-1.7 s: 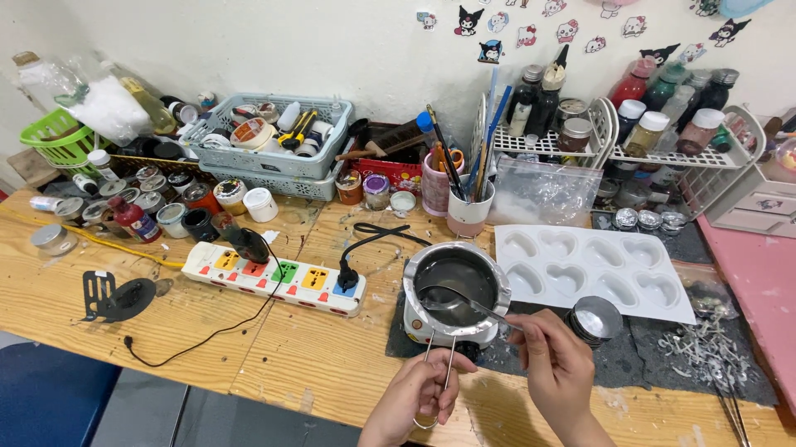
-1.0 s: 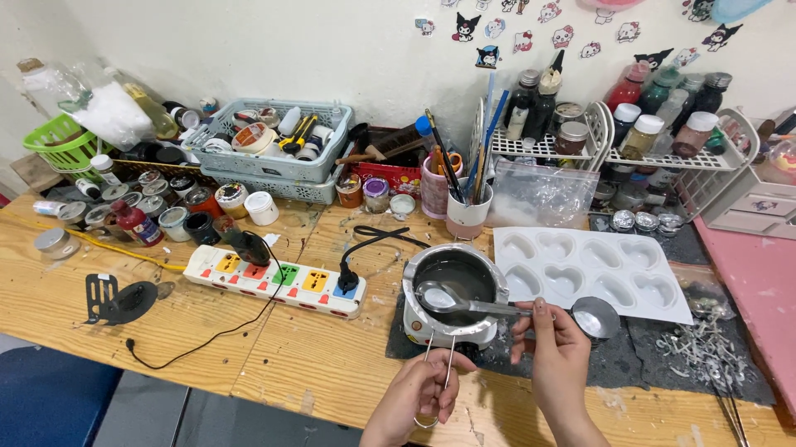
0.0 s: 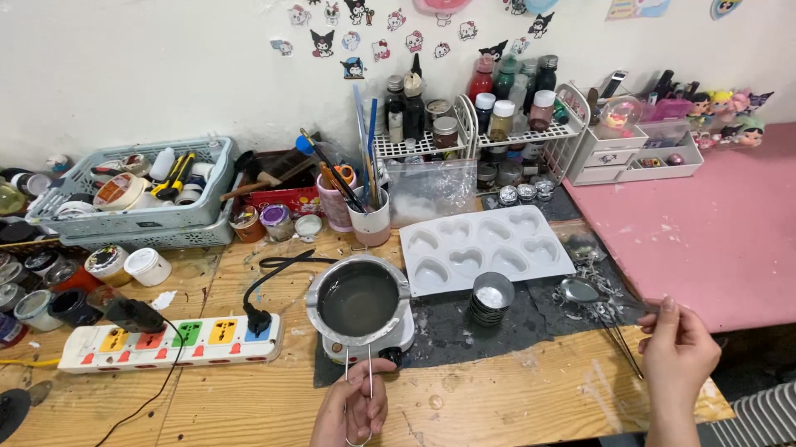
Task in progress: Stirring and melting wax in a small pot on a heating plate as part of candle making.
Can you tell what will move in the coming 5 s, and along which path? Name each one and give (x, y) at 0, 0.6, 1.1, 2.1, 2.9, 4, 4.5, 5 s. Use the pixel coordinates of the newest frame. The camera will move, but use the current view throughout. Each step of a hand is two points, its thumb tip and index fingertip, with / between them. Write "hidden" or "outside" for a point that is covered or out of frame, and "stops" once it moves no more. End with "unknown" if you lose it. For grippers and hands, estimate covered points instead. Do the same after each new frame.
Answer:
metal spoon: (616, 299) (560, 274) (383, 292) (381, 279) (380, 287) (396, 302) stops
left hand: (357, 372)/(390, 367) (358, 381)/(391, 374) (353, 381)/(383, 385) stops
right hand: (672, 302)/(653, 307) (639, 281)/(618, 287) (404, 306)/(401, 297) (407, 282)/(397, 276) (402, 295)/(394, 285) (408, 287)/(402, 290) (409, 270)/(406, 277) (406, 283)/(410, 276)

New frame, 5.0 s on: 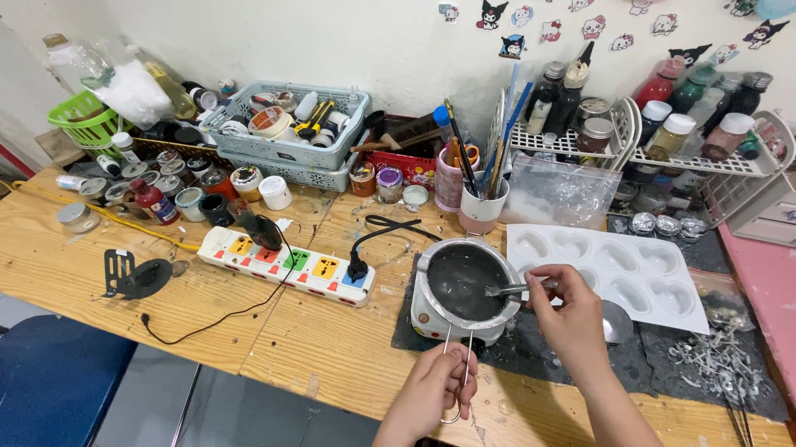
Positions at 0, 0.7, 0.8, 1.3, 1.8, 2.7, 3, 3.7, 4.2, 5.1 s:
metal spoon: (512, 289) (521, 284) (517, 295) (515, 280) (498, 295) (497, 291) (511, 289) (514, 287) (501, 301) (508, 296)
right hand: (529, 280)/(534, 274) (546, 287)/(538, 279) (543, 290)/(535, 291) (547, 291)/(539, 284) (539, 291)/(527, 292) (547, 301)/(535, 295) (546, 303)/(537, 293) (547, 300)/(540, 291) (547, 300)/(532, 298) (543, 312)/(533, 300)

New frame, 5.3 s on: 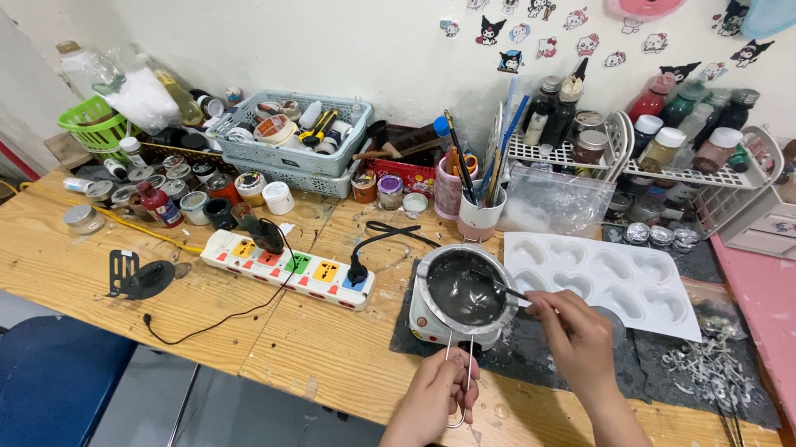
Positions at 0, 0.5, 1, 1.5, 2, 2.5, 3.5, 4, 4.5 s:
metal spoon: (509, 289) (496, 295) (514, 292) (495, 297) (511, 286) (498, 283) (508, 291) (503, 283) (499, 294)
right hand: (538, 304)/(530, 293) (547, 297)/(531, 295) (542, 297)/(536, 290) (545, 292)/(529, 293) (536, 287)/(527, 285) (544, 293)/(533, 286) (536, 283)/(526, 285) (541, 285)/(531, 280) (531, 285)/(520, 289)

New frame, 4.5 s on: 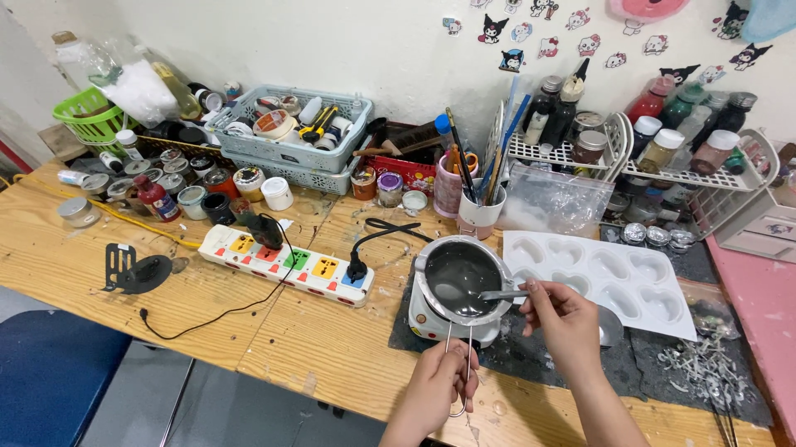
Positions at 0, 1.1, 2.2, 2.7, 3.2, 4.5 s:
metal spoon: (501, 294) (515, 289) (504, 285) (502, 295) (513, 275) (503, 298)
right hand: (533, 286)/(522, 289) (538, 291)/(531, 286) (543, 295)/(535, 286) (539, 290)/(527, 289) (543, 293)/(538, 281) (529, 303)/(523, 296)

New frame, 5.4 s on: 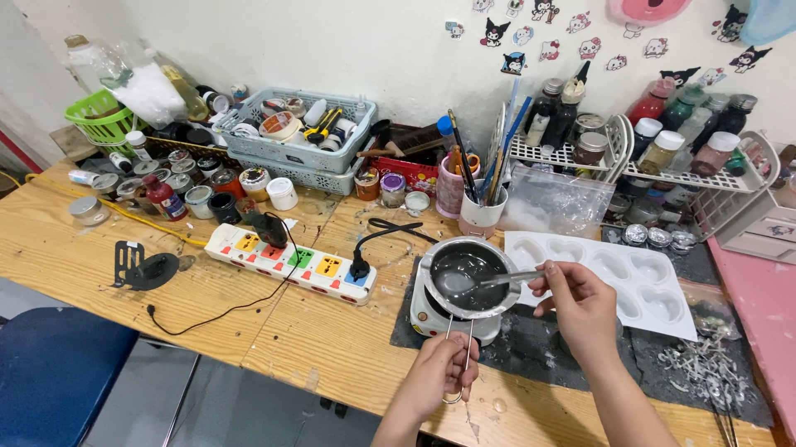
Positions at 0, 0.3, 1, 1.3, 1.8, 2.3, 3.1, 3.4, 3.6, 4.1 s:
metal spoon: (501, 281) (512, 262) (509, 246) (517, 268) (530, 266) (542, 270) (495, 257) (486, 257) (490, 264) (458, 238)
left hand: (455, 337)/(473, 356) (454, 335)/(472, 355) (456, 336)/(472, 355) (452, 332)/(471, 354) (453, 334)/(469, 355) (453, 334)/(470, 354) (433, 335)/(443, 326) (436, 340)/(425, 313) (433, 337)/(420, 312) (415, 325)/(408, 297)
right hand: (550, 269)/(539, 270) (534, 269)/(531, 263) (537, 249)/(531, 240) (548, 262)/(541, 253) (568, 260)/(560, 253) (581, 273)/(577, 263) (504, 265)/(504, 255) (501, 257)/(488, 254) (503, 260)/(496, 259) (471, 231)/(458, 219)

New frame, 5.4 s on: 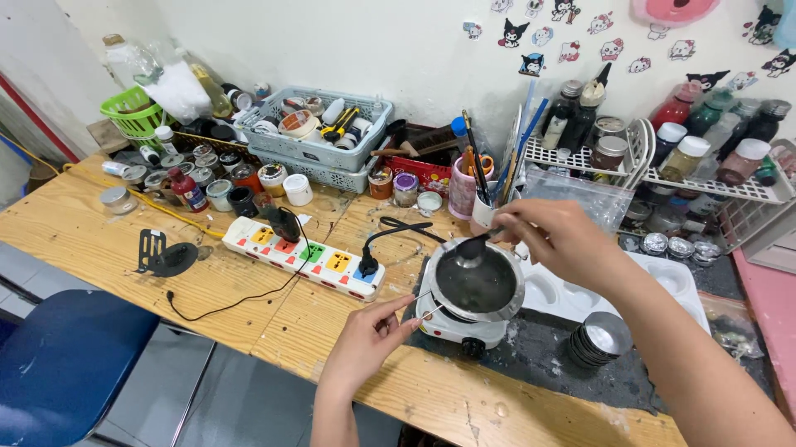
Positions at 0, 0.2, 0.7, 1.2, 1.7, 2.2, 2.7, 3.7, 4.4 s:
metal spoon: (490, 235) (492, 232) (478, 251) (476, 255) (472, 253) (476, 254) (491, 256) (494, 277) (506, 265)
left hand: (416, 326)/(413, 298) (418, 325)/(412, 301) (418, 325)/(411, 299) (418, 325)/(411, 300) (419, 324)/(411, 299) (420, 325)/(412, 301) (420, 326)/(412, 301) (455, 365)/(446, 335) (473, 371)/(467, 343)
right hand: (510, 224)/(498, 216) (536, 221)/(519, 223) (534, 243)/(515, 245) (530, 243)/(510, 249) (522, 236)/(504, 244) (525, 231)/(505, 242) (541, 227)/(523, 238) (523, 263)/(513, 267) (527, 252)/(522, 252)

